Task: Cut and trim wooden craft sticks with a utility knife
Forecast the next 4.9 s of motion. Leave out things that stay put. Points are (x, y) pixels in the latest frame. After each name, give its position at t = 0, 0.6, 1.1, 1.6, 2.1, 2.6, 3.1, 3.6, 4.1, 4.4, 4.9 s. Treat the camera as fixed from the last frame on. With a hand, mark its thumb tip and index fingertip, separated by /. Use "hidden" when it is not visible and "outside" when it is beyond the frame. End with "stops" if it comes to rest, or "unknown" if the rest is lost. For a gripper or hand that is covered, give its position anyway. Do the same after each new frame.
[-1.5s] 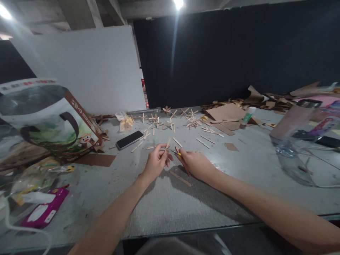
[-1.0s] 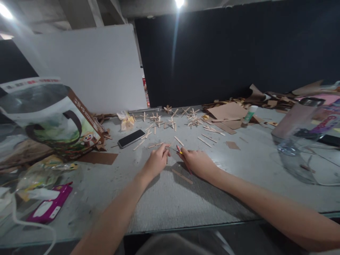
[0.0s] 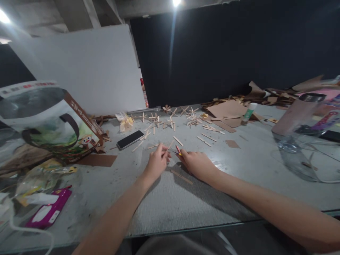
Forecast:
yellow and black utility knife: (180, 154) (180, 154) (180, 155) (180, 157) (179, 158) (179, 157) (179, 157) (178, 156) (181, 153) (183, 152) (186, 147)
right hand: (179, 158)/(182, 155) (179, 157)/(181, 155) (179, 158)/(182, 156) (178, 159)/(180, 153) (178, 159)/(181, 156) (177, 158)/(178, 151) (177, 159)/(179, 152) (177, 159)/(178, 152) (178, 155)/(181, 155) (178, 154)/(182, 155) (180, 149)/(185, 150)

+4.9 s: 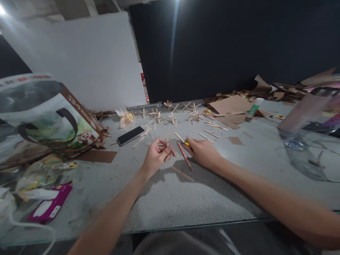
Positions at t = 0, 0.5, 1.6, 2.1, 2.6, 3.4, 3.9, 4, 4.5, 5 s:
yellow and black utility knife: (187, 144) (186, 147) (185, 145) (184, 148) (184, 148) (183, 150) (183, 154) (183, 155) (183, 160) (184, 160)
left hand: (176, 145)/(166, 148) (177, 146)/(169, 146) (174, 143)/(167, 146) (170, 140)/(167, 142) (171, 141)/(166, 145) (170, 144)/(167, 146) (170, 144)/(167, 146) (169, 143)/(167, 146) (169, 140)/(167, 146) (169, 140)/(167, 146)
right hand: (181, 145)/(186, 147) (180, 149)/(184, 150) (180, 148)/(181, 146) (180, 150)/(178, 150) (180, 150)/(177, 151) (178, 151)/(177, 154) (176, 152)/(176, 156) (175, 151)/(176, 155) stops

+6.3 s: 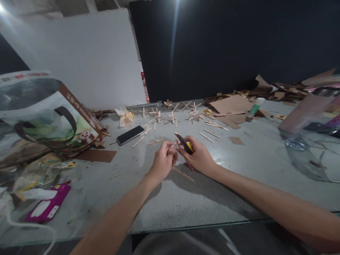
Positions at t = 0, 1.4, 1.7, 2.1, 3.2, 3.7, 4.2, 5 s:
yellow and black utility knife: (186, 146) (184, 143) (186, 143) (184, 149) (182, 153) (181, 153) (178, 152) (181, 146)
short wooden craft stick: (173, 145) (168, 141) (172, 153) (170, 156) (172, 155) (172, 155) (171, 156) (170, 153)
left hand: (176, 145)/(175, 148) (170, 141)/(169, 147) (175, 156)/(167, 166) (172, 156)/(169, 150) (175, 163)/(173, 154) (174, 163)/(172, 154) (175, 163)/(172, 154) (171, 157)/(165, 155)
right hand: (177, 149)/(181, 146) (181, 146)/(181, 148) (183, 145)/(184, 148) (184, 152)/(187, 155) (182, 154)/(187, 154) (180, 153)/(185, 152) (176, 154)/(180, 151) (181, 148)/(187, 147)

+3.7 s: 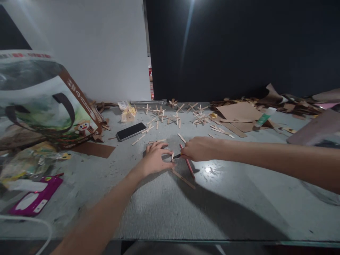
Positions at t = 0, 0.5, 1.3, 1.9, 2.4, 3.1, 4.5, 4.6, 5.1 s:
yellow and black utility knife: (183, 156) (180, 155) (185, 149) (183, 148) (190, 150) stops
short wooden craft stick: (173, 157) (172, 158) (171, 155) (167, 153) (178, 142) stops
left hand: (175, 166)/(173, 156) (176, 166)/(173, 156) (172, 159)/(166, 157) (164, 159)/(165, 160) (179, 147)/(177, 158) (181, 148)/(182, 157) (182, 147)/(181, 157) (184, 148)/(182, 158) (186, 150)/(182, 143)
right hand: (182, 156)/(187, 156) (178, 157)/(183, 154) (184, 151)/(190, 150) (182, 150)/(179, 149) (190, 150)/(180, 146) (191, 151)/(181, 147) (190, 151)/(181, 147) (190, 151)/(181, 148) (193, 152)/(182, 150)

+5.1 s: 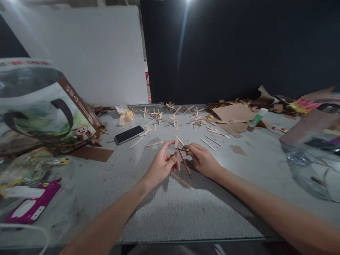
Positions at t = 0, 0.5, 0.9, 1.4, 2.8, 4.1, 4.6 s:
short wooden craft stick: (176, 145) (173, 149) (173, 150) (173, 150) (171, 150) (172, 152) (173, 152)
left hand: (183, 152)/(179, 145) (186, 158)/(174, 138) (185, 157)/(176, 145) (185, 158)/(176, 144) (183, 157)/(175, 143) (182, 159)/(174, 153) (183, 160)/(173, 154)

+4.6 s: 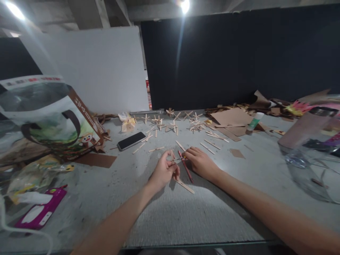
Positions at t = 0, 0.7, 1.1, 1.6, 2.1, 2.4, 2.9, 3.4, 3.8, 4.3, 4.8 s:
left hand: (183, 164)/(175, 158) (182, 165)/(176, 154) (182, 166)/(177, 154) (182, 166)/(178, 153) (183, 166)/(178, 153) (183, 165)/(178, 152) (184, 165)/(178, 151) (183, 166)/(178, 151) (184, 166)/(179, 150) (186, 167)/(181, 152) (187, 167)/(182, 154)

